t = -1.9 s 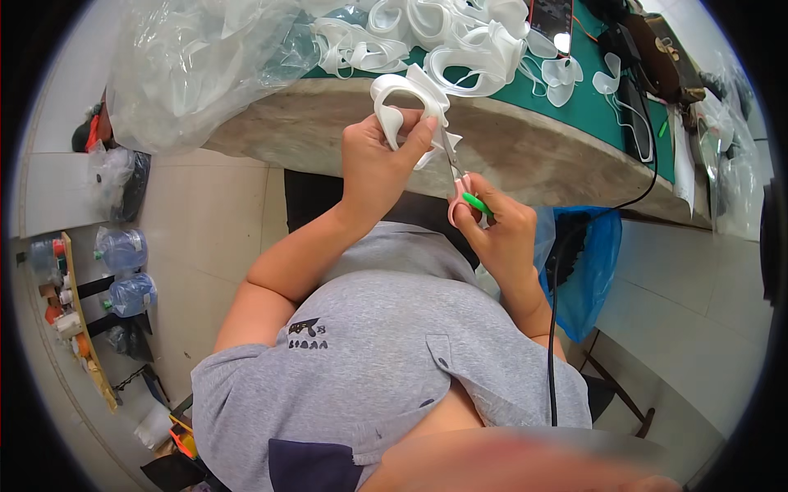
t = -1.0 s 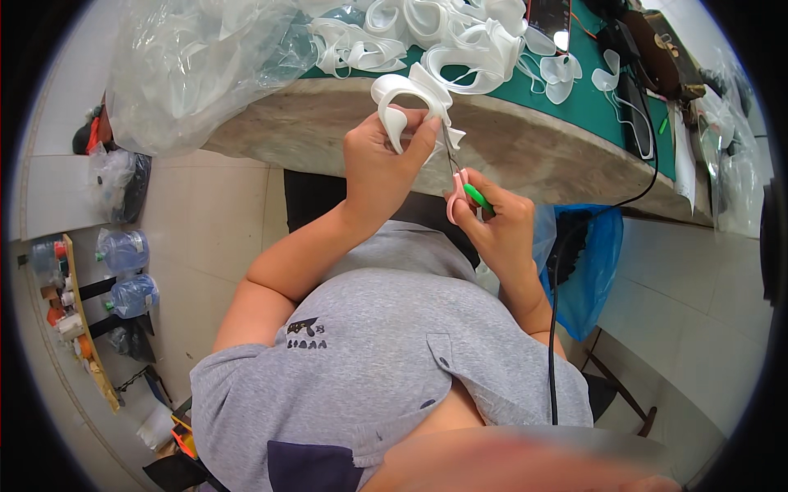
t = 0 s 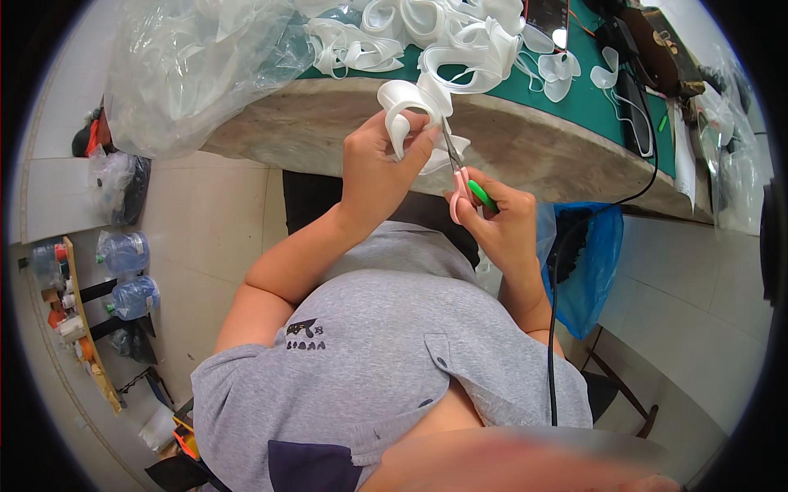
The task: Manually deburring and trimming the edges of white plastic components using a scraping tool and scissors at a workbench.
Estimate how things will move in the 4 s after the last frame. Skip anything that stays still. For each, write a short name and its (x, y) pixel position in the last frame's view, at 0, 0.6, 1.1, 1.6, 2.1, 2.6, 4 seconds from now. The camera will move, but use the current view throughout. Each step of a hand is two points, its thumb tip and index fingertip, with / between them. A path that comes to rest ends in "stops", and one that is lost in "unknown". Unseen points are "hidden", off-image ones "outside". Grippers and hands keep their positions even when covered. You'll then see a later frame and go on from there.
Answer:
pink-handled scissors: (458, 175) (487, 115) (504, 30) (570, 95) (580, 96) (581, 105) (586, 105)
green-handled scraping tool: (480, 194) (504, 127) (518, 35) (580, 100) (590, 97) (601, 88) (486, 41)
white plastic goggle frame: (419, 111) (417, 122) (426, 170) (472, 159) hidden hidden hidden
white plastic goggle frame: (467, 59) (467, 59) (467, 59) (467, 59) (467, 59) (490, 55) (410, 33)
left hand: (432, 130)/(425, 124) (423, 132)/(415, 127) (437, 185)/(434, 174) (477, 186)/(473, 173) (507, 209)/(496, 203) (506, 101)/(489, 62) (402, 31)/(403, 19)
right hand: (464, 195)/(464, 170) (436, 132)/(458, 113) (482, 35)/(497, 28) (556, 92)/(559, 74) (574, 94)/(579, 84) (572, 79)/(579, 84) (447, 17)/(446, 6)

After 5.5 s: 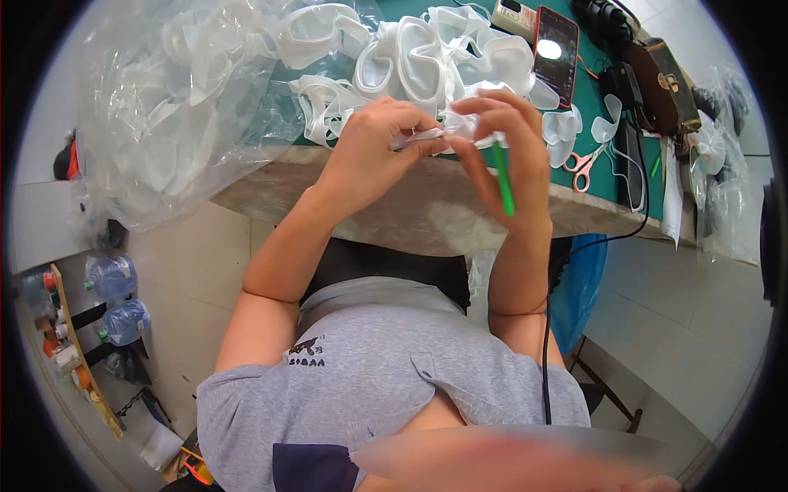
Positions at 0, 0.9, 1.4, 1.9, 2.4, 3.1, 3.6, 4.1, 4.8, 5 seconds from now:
green-handled scraping tool: (502, 175) (517, 247) (519, 267) (513, 309) (476, 284) (581, 144) (542, 135) (476, 146) (489, 158) (498, 156)
white plastic goggle frame: (453, 128) (590, 169) (481, 267) hidden hidden hidden hidden hidden hidden hidden
white plastic goggle frame: hidden hidden hidden hidden hidden (459, 67) (448, 80) (433, 128) stops
left hand: (440, 147)/(432, 137) (334, 83)/(324, 67) (393, 125)/(393, 81) outside (458, 12)/(448, 7) (452, 84)/(450, 58) (428, 93)/(436, 73) (396, 72)/(423, 70) (400, 77)/(436, 79) (395, 76)/(433, 76)
right hand: (462, 137)/(484, 135) (636, 183)/(641, 173) (494, 255)/(507, 256) (505, 288)/(510, 294) (468, 255)/(480, 256) (533, 107)/(507, 89) (475, 101)/(478, 89) (450, 98)/(453, 73) (459, 106)/(462, 77) (465, 103)/(473, 81)

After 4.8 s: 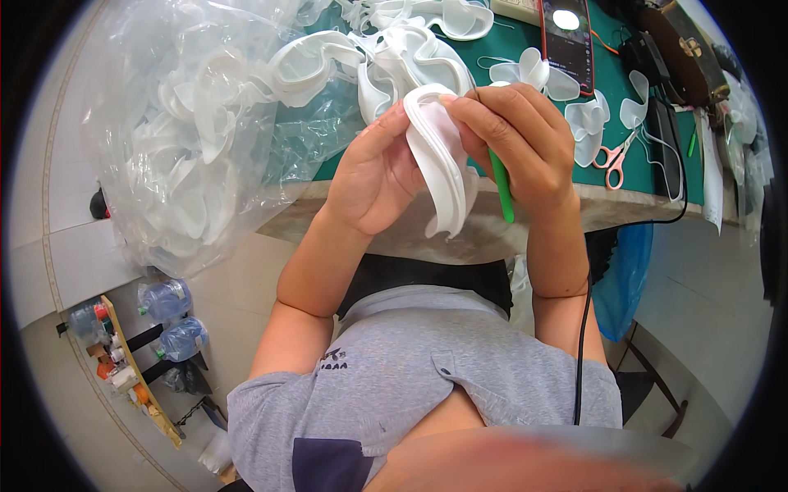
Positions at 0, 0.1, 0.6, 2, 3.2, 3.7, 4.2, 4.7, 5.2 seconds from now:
green-handled scraping tool: (501, 182) (509, 180) (491, 186) (492, 203) (497, 189) (522, 188) (574, 200) (536, 206) (558, 181)
white plastic goggle frame: (441, 157) (442, 158) (432, 181) (426, 204) (457, 169) (454, 156) (425, 121) (428, 119) (424, 130)
left hand: (395, 104)/(435, 96) (390, 103)/(432, 93) (388, 113)/(439, 105) (411, 125)/(456, 129) (423, 124)/(464, 125) (410, 116)/(453, 113) (359, 108)/(406, 78) (394, 124)/(411, 93) (418, 147)/(420, 118)
right hand: (463, 125)/(456, 98) (469, 122)/(468, 100) (455, 130)/(446, 102) (462, 161)/(444, 126) (467, 140)/(456, 112) (485, 128)/(479, 107) (517, 142)/(535, 139) (483, 163)/(489, 120) (465, 166)/(471, 153)

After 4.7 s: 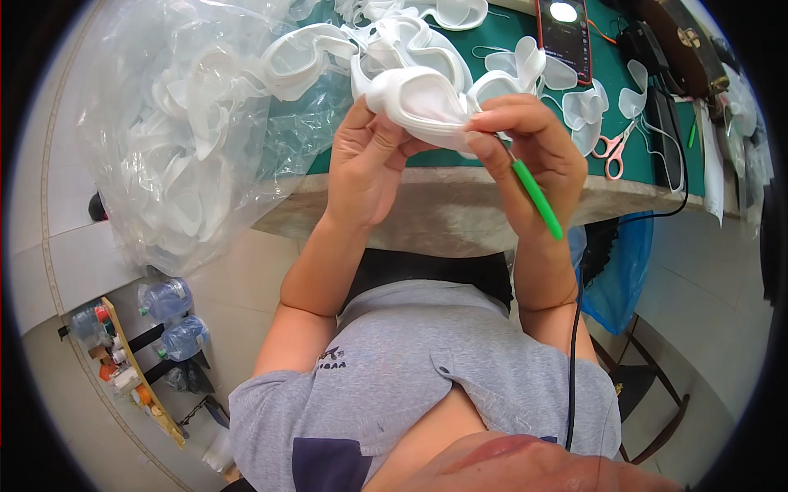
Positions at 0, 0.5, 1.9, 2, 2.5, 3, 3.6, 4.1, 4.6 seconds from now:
green-handled scraping tool: (534, 194) (556, 169) (595, 113) (637, 130) (621, 127) (544, 158) (489, 193) (579, 162) (634, 158)
white plastic goggle frame: (421, 108) (418, 119) (451, 163) (443, 155) (448, 160) (448, 169) (435, 152) (408, 169) (418, 157)
translucent plastic membrane scrap: hidden hidden (486, 92) (559, 84) hidden hidden hidden (535, 145) (523, 128)
left hand: (387, 115)/(404, 83) (412, 137)/(414, 108) (430, 137)/(476, 160) (416, 135)/(466, 154) (406, 149)/(442, 178) (416, 160)/(437, 203) (400, 138)/(434, 171) (381, 126)/(403, 167) (425, 162)/(425, 128)
right hand: (479, 151)/(483, 107) (460, 155)/(466, 142) (580, 100)/(551, 84) (622, 96)/(600, 79) (568, 89)/(538, 80) (486, 117)/(473, 105) (454, 150)/(460, 131) (553, 115)/(561, 105) (618, 144)/(634, 149)

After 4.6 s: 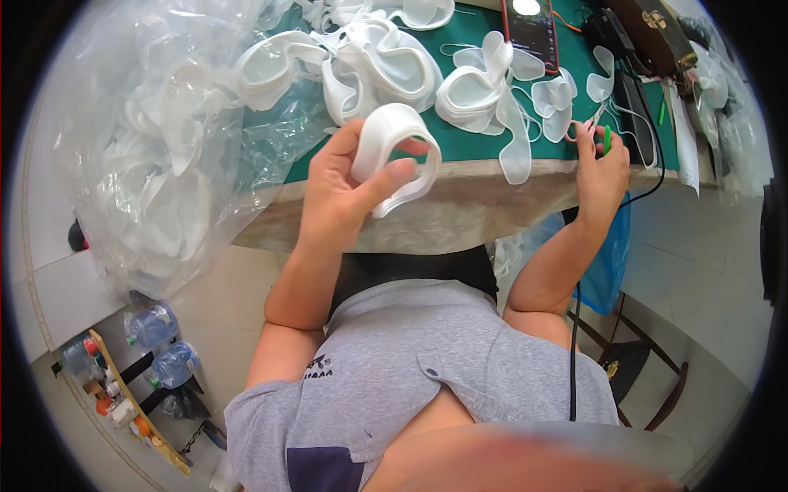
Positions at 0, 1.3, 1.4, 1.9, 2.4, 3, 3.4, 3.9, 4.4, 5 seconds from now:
pink-handled scissors: (589, 130) (506, 161) (477, 167) (437, 158) (434, 156) (446, 157) (442, 158) (443, 156) (454, 157) (449, 163)
green-handled scraping tool: (607, 140) (536, 164) (513, 162) (478, 159) (475, 158) (487, 160) (482, 161) (483, 160) (497, 163) (486, 165)
white plastic goggle frame: (396, 155) (368, 168) (370, 168) (372, 160) (372, 161) (373, 162) (374, 164) (377, 167) (379, 171) (382, 172)
left hand: (404, 159)/(400, 126) (374, 159)/(384, 131) (376, 161)/(381, 131) (383, 150)/(381, 129) (379, 153)/(379, 133) (381, 154)/(381, 133) (388, 159)/(384, 136) (393, 164)/(389, 141) (396, 172)/(393, 145) (400, 173)/(395, 145)
right hand: (590, 128)/(606, 131) (525, 157)/(523, 130) (495, 164)/(486, 139) (467, 170)/(449, 138) (463, 166)/(448, 137) (474, 168)/(460, 139) (469, 173)/(454, 141) (472, 171)/(455, 137) (481, 168)/(463, 139) (473, 173)/(457, 142)

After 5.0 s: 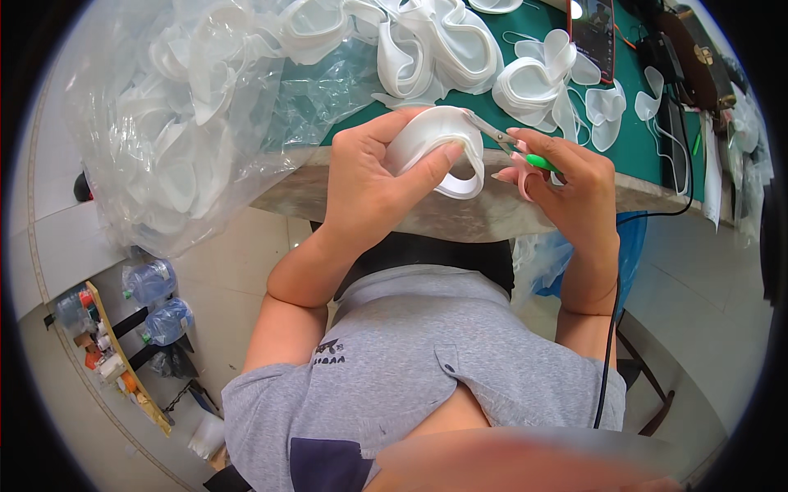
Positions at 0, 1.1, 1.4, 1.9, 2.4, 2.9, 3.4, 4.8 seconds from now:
white plastic goggle frame: (437, 149) (439, 153) (438, 154) (441, 156) (444, 160) (442, 161) (443, 165) (443, 170)
left hand: (458, 153)/(454, 123) (460, 156)/(464, 117) (461, 158)/(464, 121) (462, 162)/(466, 128) (464, 166)/(467, 133) (463, 167)/(467, 131) (463, 170)/(464, 139) (459, 178)/(463, 147)
right hand: (522, 166)/(513, 132) (528, 169)/(518, 136) (526, 170)/(516, 136) (533, 167)/(522, 139) (530, 169)/(520, 144) (535, 169)/(526, 143) (526, 172)/(518, 144) (530, 173)/(519, 146)

